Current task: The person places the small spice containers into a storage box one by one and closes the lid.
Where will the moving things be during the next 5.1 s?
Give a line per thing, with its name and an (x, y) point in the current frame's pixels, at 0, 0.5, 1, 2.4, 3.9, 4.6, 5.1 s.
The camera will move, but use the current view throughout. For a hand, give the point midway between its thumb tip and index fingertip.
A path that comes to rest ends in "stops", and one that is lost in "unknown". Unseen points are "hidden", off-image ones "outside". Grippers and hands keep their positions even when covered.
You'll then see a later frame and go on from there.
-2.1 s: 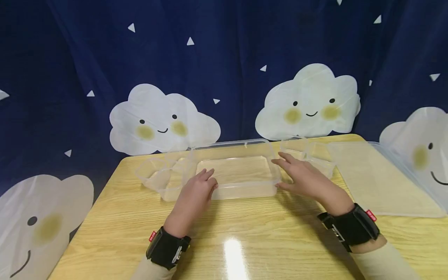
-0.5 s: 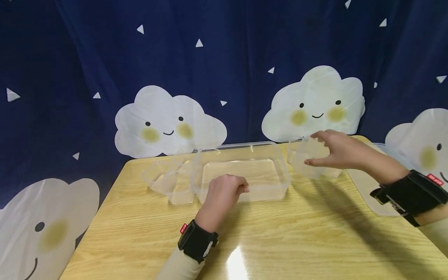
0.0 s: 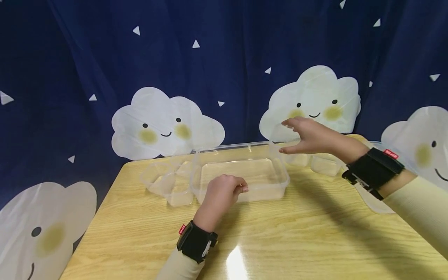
small clear plastic spice container: (283, 141) (265, 155) (263, 162) stops
right hand: (283, 138) (262, 150) (260, 158) (265, 156) (299, 140) (301, 145) (299, 145)

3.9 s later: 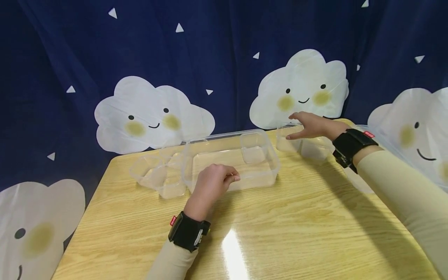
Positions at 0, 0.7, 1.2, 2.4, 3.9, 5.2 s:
small clear plastic spice container: (289, 138) (288, 138) (287, 139) (274, 123) (258, 169) (260, 172)
right hand: (289, 128) (291, 132) (289, 133) (277, 119) (255, 162) (267, 170)

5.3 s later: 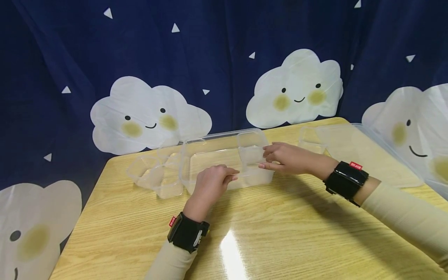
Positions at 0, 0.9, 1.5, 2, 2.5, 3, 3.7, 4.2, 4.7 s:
small clear plastic spice container: (312, 140) (312, 140) (311, 143) (312, 143) (308, 145) (305, 145) (293, 135) (266, 120) (232, 130)
left hand: (240, 176) (240, 176) (232, 172) (200, 173) stops
right hand: (265, 167) (266, 165) (308, 130) (313, 133) (309, 134) (304, 136) (291, 125) (265, 113) (233, 125)

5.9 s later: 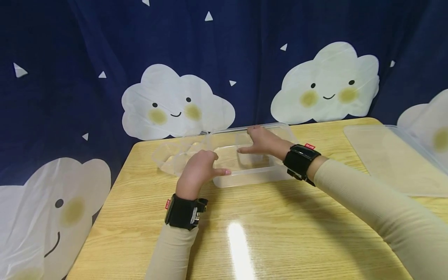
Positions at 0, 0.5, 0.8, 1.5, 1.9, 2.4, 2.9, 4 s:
right hand: (245, 143) (246, 142) (245, 141) (245, 141) (245, 141) (270, 120) (286, 129) (291, 128)

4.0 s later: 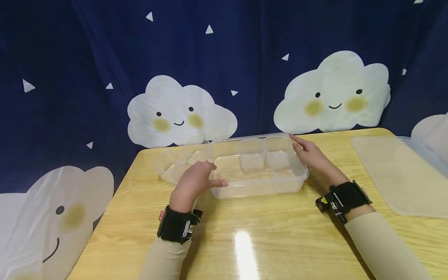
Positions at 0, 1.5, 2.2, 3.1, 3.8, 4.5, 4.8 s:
small clear plastic spice container: hidden (190, 177) (192, 176) (188, 163) (218, 152) (252, 162) (254, 164)
left hand: (222, 177) (184, 164) (195, 172) (191, 157) (224, 149) (257, 154) (261, 160)

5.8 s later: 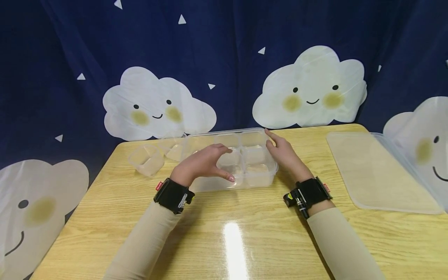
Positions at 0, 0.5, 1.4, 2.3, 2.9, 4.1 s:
left hand: (235, 166) (235, 170) (229, 179) (215, 163) (172, 144) (173, 147)

